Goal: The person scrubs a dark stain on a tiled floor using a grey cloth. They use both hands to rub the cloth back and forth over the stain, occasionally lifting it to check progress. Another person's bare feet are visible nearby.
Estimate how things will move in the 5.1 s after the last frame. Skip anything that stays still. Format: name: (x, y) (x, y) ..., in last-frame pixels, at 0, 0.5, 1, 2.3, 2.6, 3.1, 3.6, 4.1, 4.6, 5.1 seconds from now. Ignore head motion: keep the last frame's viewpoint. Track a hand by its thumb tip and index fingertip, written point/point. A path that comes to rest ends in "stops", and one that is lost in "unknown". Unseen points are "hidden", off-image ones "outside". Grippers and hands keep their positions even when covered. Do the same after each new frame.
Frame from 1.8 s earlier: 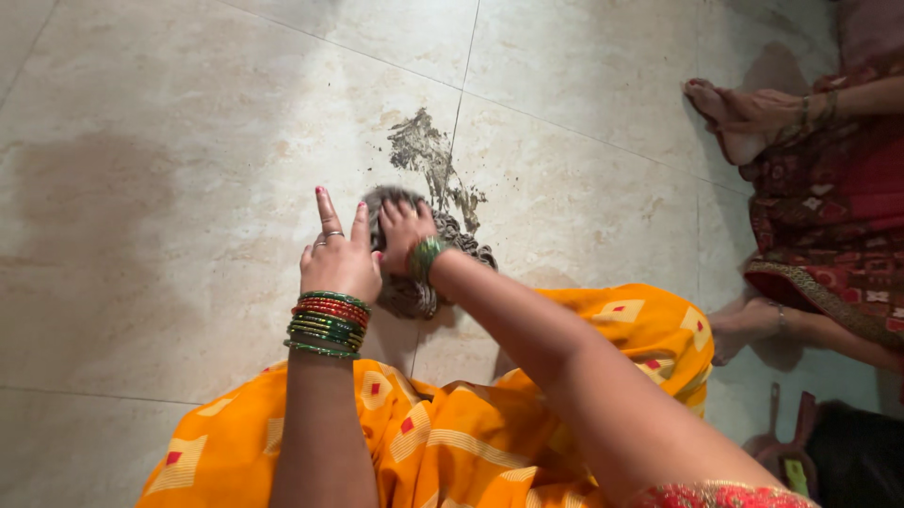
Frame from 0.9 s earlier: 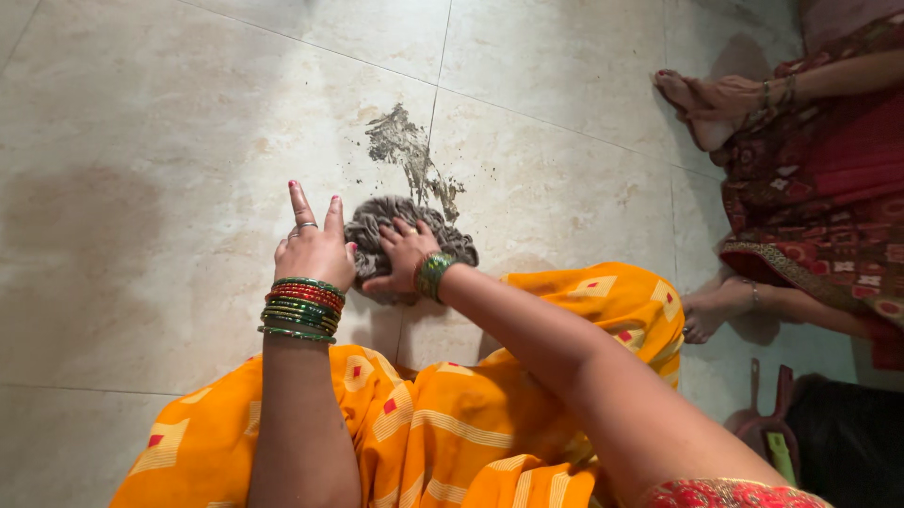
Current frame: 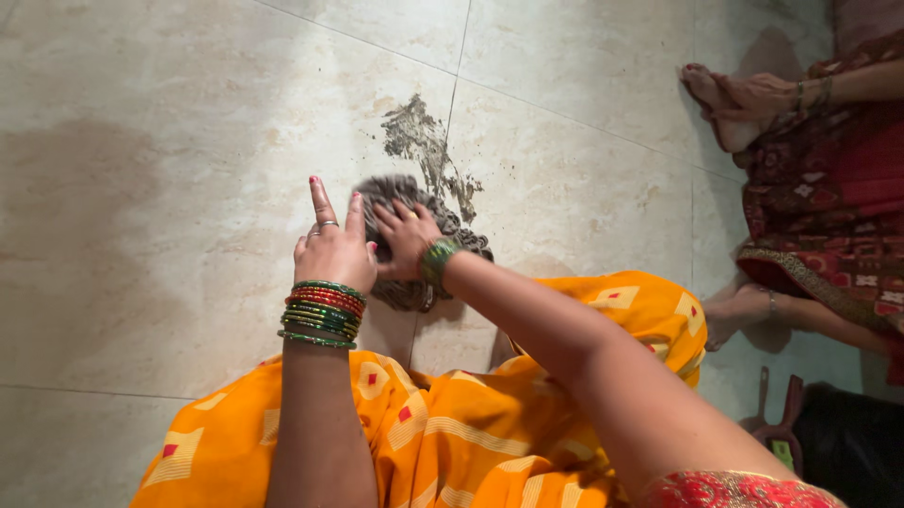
grey cloth: (412, 240) (394, 232) (402, 232) (389, 199) (379, 210) (346, 134) (407, 143) (444, 239) (439, 241) (430, 194)
left hand: (372, 245)/(355, 190) (373, 243)/(355, 187) (373, 241)/(359, 188) (377, 244)/(362, 190) (383, 248)/(369, 195) (378, 260)/(365, 207) (381, 255)/(367, 201) (391, 262)/(381, 212) stops
right hand: (371, 268)/(377, 210) (341, 212)/(356, 162) (353, 246)/(340, 198) (359, 211)/(370, 165) (332, 241)/(313, 194) (268, 114)/(295, 59) (405, 111)/(435, 87) (437, 232)/(451, 199) (407, 218)/(430, 173) (392, 159)/(423, 115)

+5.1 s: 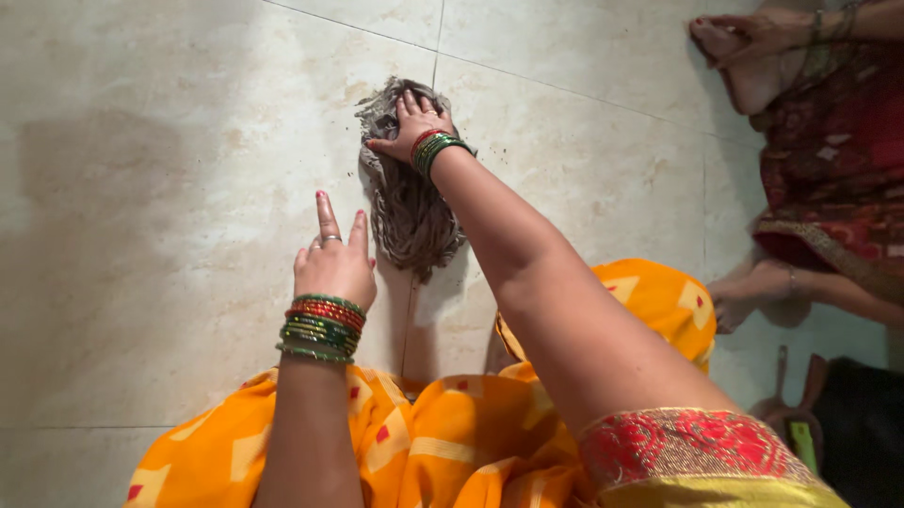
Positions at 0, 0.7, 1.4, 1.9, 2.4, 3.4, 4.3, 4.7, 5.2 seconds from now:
grey cloth: (414, 183) (435, 260) (428, 224) (426, 199) (440, 250) (432, 240) (413, 210) (423, 269) (402, 226)
left hand: (368, 264)/(357, 213) (366, 267)/(355, 218) (373, 265)/(364, 216) (369, 267)/(360, 218) (364, 271)/(357, 222) (371, 270)/(362, 222) (371, 269)/(361, 218) (360, 266)/(350, 214) (348, 259)/(332, 202)
right hand: (369, 149)/(400, 98) (395, 304)/(394, 273) (387, 199)/(415, 150) (395, 218)/(412, 161) (407, 310)/(425, 268) (401, 270)/(421, 202) (371, 208)/(391, 145) (398, 348)/(383, 290) (356, 257)/(346, 209)

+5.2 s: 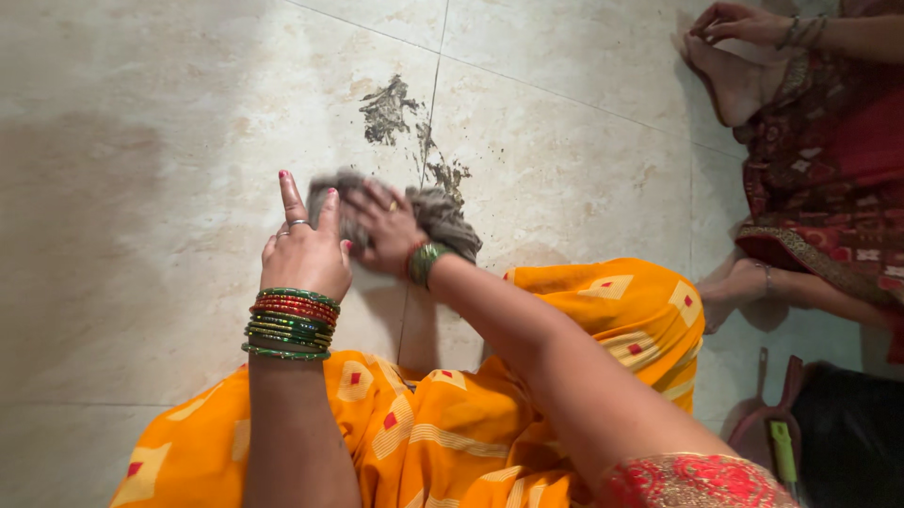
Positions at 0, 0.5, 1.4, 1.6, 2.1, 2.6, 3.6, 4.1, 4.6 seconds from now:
grey cloth: (395, 219) (405, 234) (398, 202) (396, 223) (400, 248) (377, 283) (449, 181) (447, 273) (441, 249)
left hand: (344, 245)/(330, 189) (335, 247)/(320, 190) (338, 244)/(324, 191) (338, 244)/(325, 189) (331, 251)/(317, 198) (317, 245)/(297, 186) (311, 241)/(289, 186) (320, 256)/(307, 203) (329, 251)/(317, 200)
right hand: (349, 247)/(341, 201) (377, 293)/(380, 235) (357, 229)/(381, 170) (359, 265)/(366, 202) (371, 309)/(368, 254) (323, 343)/(310, 317) (422, 185)/(430, 149) (450, 303)/(428, 291) (432, 253)/(414, 246)

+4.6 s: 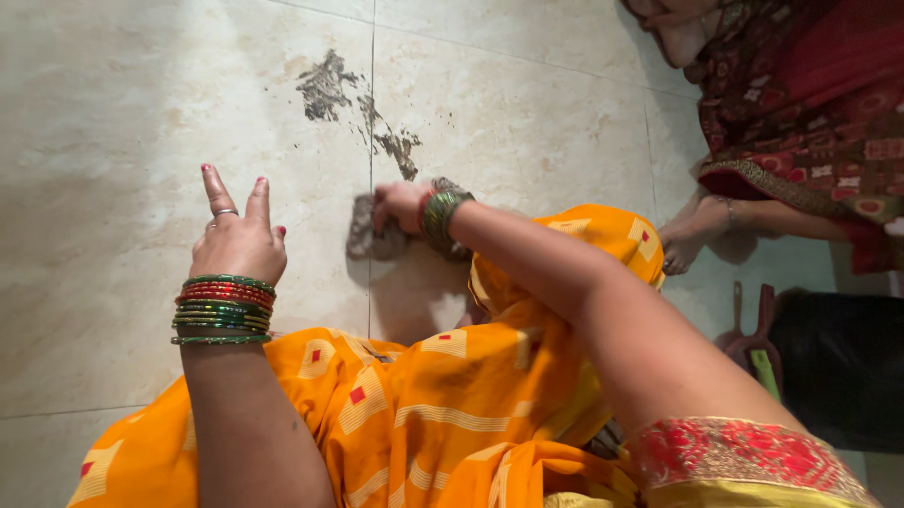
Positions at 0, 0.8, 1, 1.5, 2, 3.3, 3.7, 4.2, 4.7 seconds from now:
grey cloth: (403, 223) (438, 234) (425, 199) (446, 157) (443, 193) (312, 265) (374, 180) (385, 240) (276, 243)
left hand: (279, 232)/(260, 182) (282, 237)/(268, 191) (279, 236)/(265, 189) (283, 235)/(268, 190) (287, 233)/(274, 187) (282, 238)/(269, 188) (277, 237)/(262, 190) (246, 221)/(218, 161) (221, 205)/(176, 145)
right hand: (394, 229)/(375, 223) (433, 262)/(432, 263) (409, 211)/(411, 207) (460, 140)/(456, 119) (442, 235)/(453, 153) (327, 268)/(300, 237) (393, 205)/(391, 150) (399, 282)/(393, 206) (266, 263)/(248, 254)

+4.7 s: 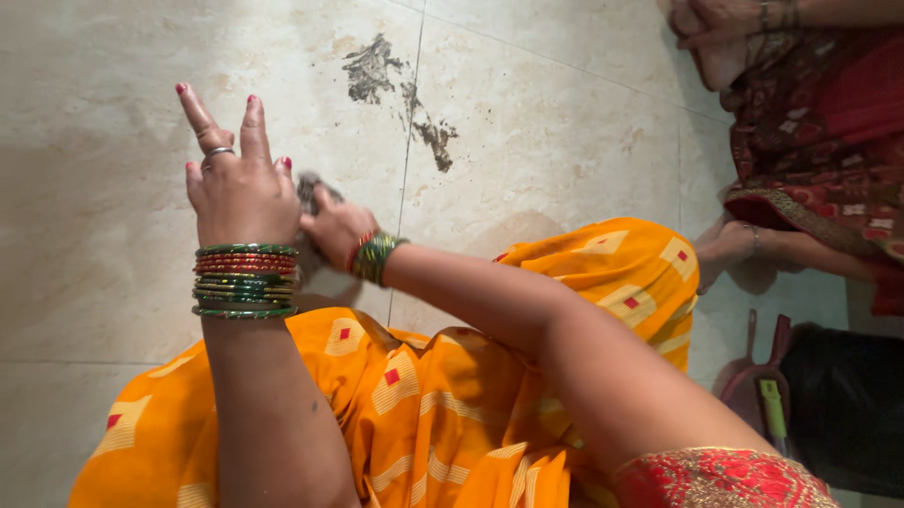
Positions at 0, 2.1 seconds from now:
grey cloth: (316, 212) (437, 80)
left hand: (283, 166)/(251, 100) (280, 151)/(241, 81)
right hand: (305, 230)/(288, 219) (427, 67)/(426, 37)

